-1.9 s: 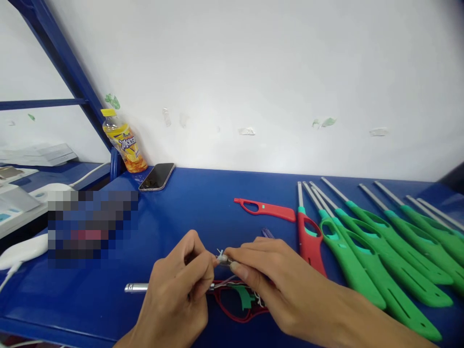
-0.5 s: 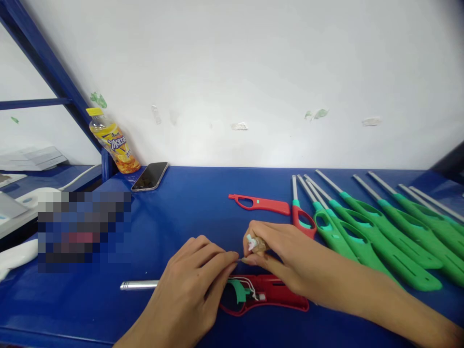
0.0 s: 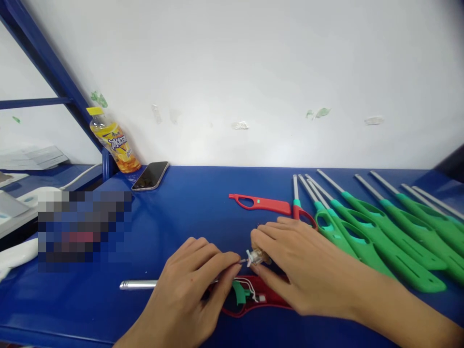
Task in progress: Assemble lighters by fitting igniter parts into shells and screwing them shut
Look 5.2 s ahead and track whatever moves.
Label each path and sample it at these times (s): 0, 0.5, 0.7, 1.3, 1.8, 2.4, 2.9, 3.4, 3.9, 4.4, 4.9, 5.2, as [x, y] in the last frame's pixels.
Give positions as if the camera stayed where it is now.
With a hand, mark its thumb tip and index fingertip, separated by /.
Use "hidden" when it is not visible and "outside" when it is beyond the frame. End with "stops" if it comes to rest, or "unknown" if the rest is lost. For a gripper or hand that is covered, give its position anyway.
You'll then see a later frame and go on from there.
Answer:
clear fuel tank with white valve: [262, 256] [261, 258] [259, 257] [255, 257] [253, 261] [252, 263] [251, 265] [256, 254] [250, 255] [247, 257] [247, 259] [253, 255]
left hand: [230, 261]/[244, 263] [228, 261]/[244, 264] [227, 264]/[245, 264] [227, 264]/[244, 268] [227, 264]/[244, 266] [227, 266]/[242, 268] [223, 268]/[242, 271] [226, 256]/[238, 255] [224, 256]/[237, 261] [225, 258]/[239, 262] [224, 259]/[238, 262] [228, 257]/[239, 258]
right hand: [255, 261]/[266, 268] [255, 254]/[262, 265] [256, 254]/[261, 265] [268, 253]/[262, 264] [251, 248]/[257, 253] [261, 257]/[264, 273] [260, 257]/[261, 270] [253, 263]/[252, 269] [256, 255]/[248, 258] [254, 259]/[245, 257] [256, 260]/[244, 258] [254, 258]/[253, 263]

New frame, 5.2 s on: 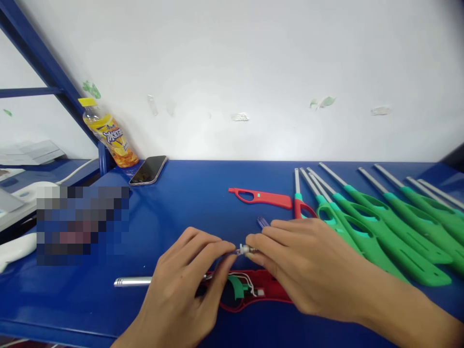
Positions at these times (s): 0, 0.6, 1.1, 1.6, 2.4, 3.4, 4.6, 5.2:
red lighter body with metal nozzle: [235, 289] [235, 289] [236, 290] [236, 289] [229, 281] [228, 276] [224, 284] [224, 284]
clear fuel tank with white valve: [252, 249] [268, 255] [276, 263] [280, 273] [261, 275] [259, 274] [267, 275] [267, 275]
left hand: [227, 252]/[239, 253] [219, 287]/[220, 253] [211, 271]/[226, 278] [210, 273]/[221, 288] [203, 267]/[212, 277] [229, 287]/[244, 281] [212, 273]/[237, 260] [173, 240]/[184, 221]
right hand: [253, 253]/[252, 258] [261, 258]/[255, 258] [264, 268]/[261, 274] [265, 283]/[270, 289] [264, 278]/[256, 282] [264, 279]/[261, 284] [272, 201]/[264, 194] [273, 212]/[254, 201]

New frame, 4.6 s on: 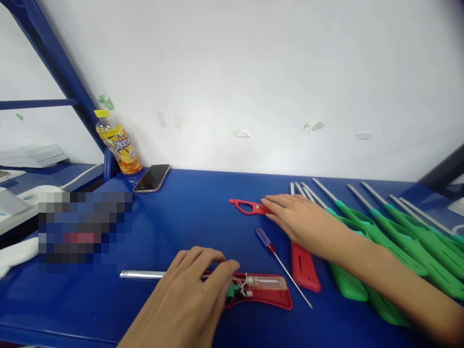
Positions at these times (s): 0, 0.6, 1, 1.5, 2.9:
red lighter cover shell: [261, 208] [259, 211] [255, 277] [248, 286] [247, 287]
left hand: [215, 280]/[239, 268] [182, 246]/[191, 229] [191, 274]/[205, 243] [189, 274]/[210, 282] [189, 275]/[206, 290]
right hand: [270, 213]/[263, 206] [272, 223]/[255, 212] [268, 290]/[250, 282] [263, 297]/[257, 290] [259, 303]/[257, 293]

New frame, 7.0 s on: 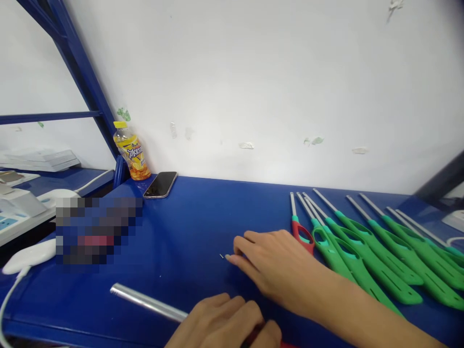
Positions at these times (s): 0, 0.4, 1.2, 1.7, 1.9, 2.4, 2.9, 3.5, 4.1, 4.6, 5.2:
red lighter body with metal nozzle: hidden [248, 324] [223, 265] [227, 269] [228, 268] [226, 267] stops
red lighter cover shell: hidden [259, 323] [241, 266] [244, 267] [244, 266] [242, 266] [242, 266] [243, 265] [240, 263] stops
small screw: [222, 256] [235, 255] [261, 251] [254, 252] [254, 252] [252, 253] [251, 256] [256, 255] [261, 255] [261, 255] hidden
purple-handled screwdriver: hidden hidden [281, 265] [281, 265] [281, 265] [281, 265] [281, 265] [280, 260] [278, 223] [278, 229] [274, 233]
right hand: [234, 257]/[243, 262] [230, 255]/[231, 263] [265, 252]/[290, 264] [257, 251]/[278, 270] [258, 251]/[276, 270] [255, 251]/[273, 268] [255, 251]/[272, 268] [263, 238]/[279, 251] [282, 209]/[279, 212] [280, 215]/[278, 218] [266, 233]/[265, 217]

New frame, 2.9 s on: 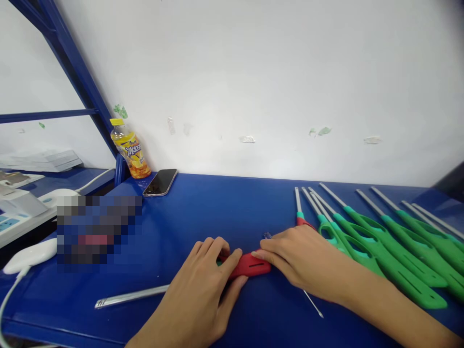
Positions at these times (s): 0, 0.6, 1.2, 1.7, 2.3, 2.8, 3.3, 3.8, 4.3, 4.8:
small screw: [252, 254] [258, 254] [263, 254] [263, 254] hidden hidden hidden hidden hidden hidden
purple-handled screwdriver: [283, 263] [283, 259] [280, 220] [280, 227] [275, 231] [271, 229] [276, 229] [276, 227] [276, 231] [274, 225]
left hand: [239, 273]/[245, 257] [237, 274]/[249, 253] [224, 279]/[264, 256] [232, 274]/[264, 255] stops
right hand: [256, 250]/[275, 267] [265, 236]/[282, 250] [284, 204]/[281, 208] [282, 212]/[280, 215] [267, 231]/[264, 214] [274, 226]/[258, 206] [271, 225]/[259, 208] [280, 219]/[261, 194] [268, 230]/[259, 207] [274, 220]/[260, 196]

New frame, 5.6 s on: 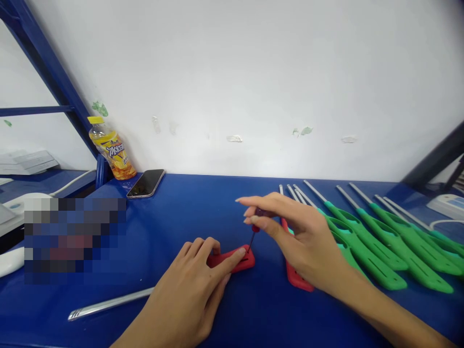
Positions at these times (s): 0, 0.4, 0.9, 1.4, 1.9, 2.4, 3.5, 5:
red lighter body with metal nozzle: [210, 262] [210, 262] [209, 262] [209, 262] [209, 262] [209, 262] [226, 245] [233, 238]
red lighter cover shell: [225, 258] [225, 258] [225, 259] [225, 259] [225, 258] [225, 258] [237, 256] [240, 250]
left hand: [223, 269]/[249, 249] [221, 269]/[249, 250] [221, 269]/[248, 249] [221, 269]/[248, 249] [222, 270]/[248, 249] [223, 269]/[249, 249] [216, 270]/[245, 251] [219, 264]/[238, 248]
right hand: [257, 216]/[237, 199] [256, 220]/[239, 207] [253, 222]/[241, 214] [258, 220]/[237, 199] [254, 222]/[240, 211] [254, 223]/[244, 220] [245, 233]/[242, 221] [243, 234]/[241, 221]

